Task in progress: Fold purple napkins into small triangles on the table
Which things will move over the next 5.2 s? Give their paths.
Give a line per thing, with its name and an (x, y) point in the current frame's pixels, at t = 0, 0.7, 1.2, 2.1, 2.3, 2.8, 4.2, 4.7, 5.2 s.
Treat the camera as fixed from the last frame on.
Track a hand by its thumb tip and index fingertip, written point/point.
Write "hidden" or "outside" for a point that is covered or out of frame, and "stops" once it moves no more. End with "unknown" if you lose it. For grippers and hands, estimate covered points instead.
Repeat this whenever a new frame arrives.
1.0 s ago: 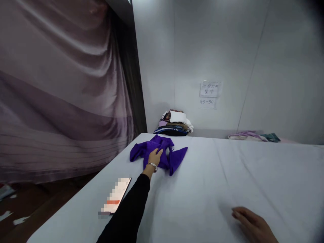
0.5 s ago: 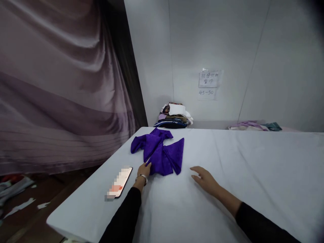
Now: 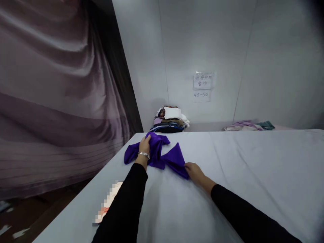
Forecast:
purple napkin: (176, 161) (206, 197) (245, 205) (215, 217) (222, 192) (227, 209) (224, 200) (222, 197) (228, 173)
right hand: (185, 168)/(183, 169) (221, 193)/(216, 191) (233, 185)/(222, 170) (227, 186)/(221, 175) (241, 172)/(235, 164) (218, 185)/(212, 179) (269, 165)/(262, 167) (291, 155)/(291, 159) (317, 182)/(321, 184)

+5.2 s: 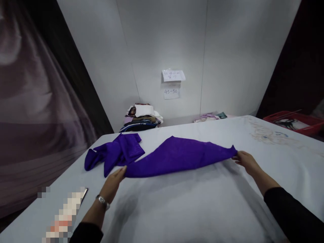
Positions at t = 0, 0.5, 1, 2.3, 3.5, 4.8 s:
purple napkin: (178, 156) (179, 171) (174, 173) (161, 117) (182, 181) (174, 162)
left hand: (128, 166)/(127, 168) (136, 184)/(138, 188) (133, 190)/(134, 197) (121, 120)/(118, 118) unknown
right hand: (235, 150)/(237, 151) (190, 154)/(187, 153) (180, 150)/(179, 151) (235, 94)/(236, 93) (248, 174)/(243, 171) (201, 142)/(199, 138)

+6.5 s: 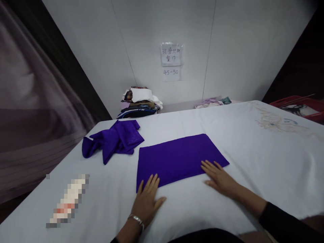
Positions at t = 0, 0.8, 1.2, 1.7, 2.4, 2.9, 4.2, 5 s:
purple napkin: (178, 161) (178, 161) (178, 161) (178, 161) (178, 161) (178, 161) (175, 162) (173, 169)
left hand: (163, 197)/(160, 179) (142, 174)/(141, 172) (155, 170)/(151, 163) (147, 178)/(144, 168) (161, 153)/(153, 147) (151, 152)/(143, 148) (139, 151)/(140, 152) (180, 196)/(184, 193)
right hand: (206, 183)/(199, 167) (212, 177)/(206, 168) (190, 183)/(184, 169) (208, 170)/(206, 156) (185, 148)/(186, 140) (200, 140)/(202, 134) (211, 154)/(210, 146) (190, 201)/(180, 199)

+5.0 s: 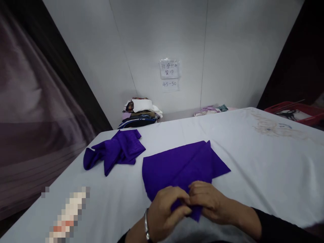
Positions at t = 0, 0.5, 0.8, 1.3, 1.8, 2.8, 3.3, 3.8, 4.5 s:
purple napkin: (180, 170) (195, 183) (199, 181) (189, 130) (170, 126) (187, 178) (185, 163) stops
left hand: (185, 202)/(189, 200) (151, 161)/(155, 161) (152, 189)/(157, 177) (136, 119)/(134, 118) unknown
right hand: (196, 207)/(185, 206) (239, 237)/(226, 233) (256, 189)/(244, 181) (219, 99)/(218, 99) (243, 107)/(241, 105) (255, 168)/(248, 169) (212, 141)/(211, 142) (209, 142)/(209, 142) (224, 171)/(215, 165)

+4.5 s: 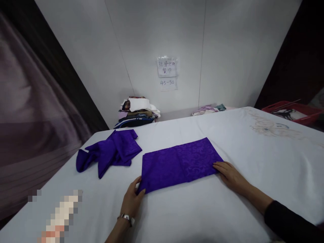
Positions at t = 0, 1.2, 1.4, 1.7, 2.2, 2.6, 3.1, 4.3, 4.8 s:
purple napkin: (180, 164) (177, 171) (177, 171) (180, 171) (181, 168) (180, 172) (173, 195) (165, 154) (196, 134)
left hand: (144, 187)/(140, 176) (131, 191)/(126, 184) (139, 175)/(135, 170) (143, 163)/(142, 161) (139, 157)/(137, 158) (132, 159)/(129, 162) (131, 184)/(130, 171) (126, 115)/(128, 117) (117, 126)/(121, 123)
right hand: (222, 173)/(212, 167) (219, 178)/(215, 165) (210, 158)/(208, 151) (207, 145)/(205, 143) (213, 136)/(212, 131) (232, 144)/(228, 141) (226, 228)/(220, 228) (215, 116)/(213, 117) (287, 137)/(296, 132)

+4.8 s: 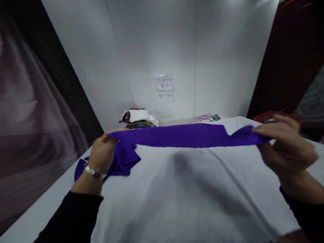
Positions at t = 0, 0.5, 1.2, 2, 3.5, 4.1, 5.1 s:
purple napkin: (185, 136) (180, 195) (180, 187) (178, 186) (178, 186) (174, 188) (174, 188)
left hand: (124, 134)/(126, 131) (122, 233)/(127, 229) (142, 177)/(143, 182) (140, 183)/(133, 180) (148, 220)/(144, 205) (140, 176)/(135, 172) (155, 176)/(151, 168)
right hand: (254, 139)/(256, 134) (246, 189)/(247, 191) (206, 155)/(203, 153) (201, 154)/(201, 149) (220, 193)/(215, 179) (206, 156)/(206, 156) (183, 174)/(180, 164)

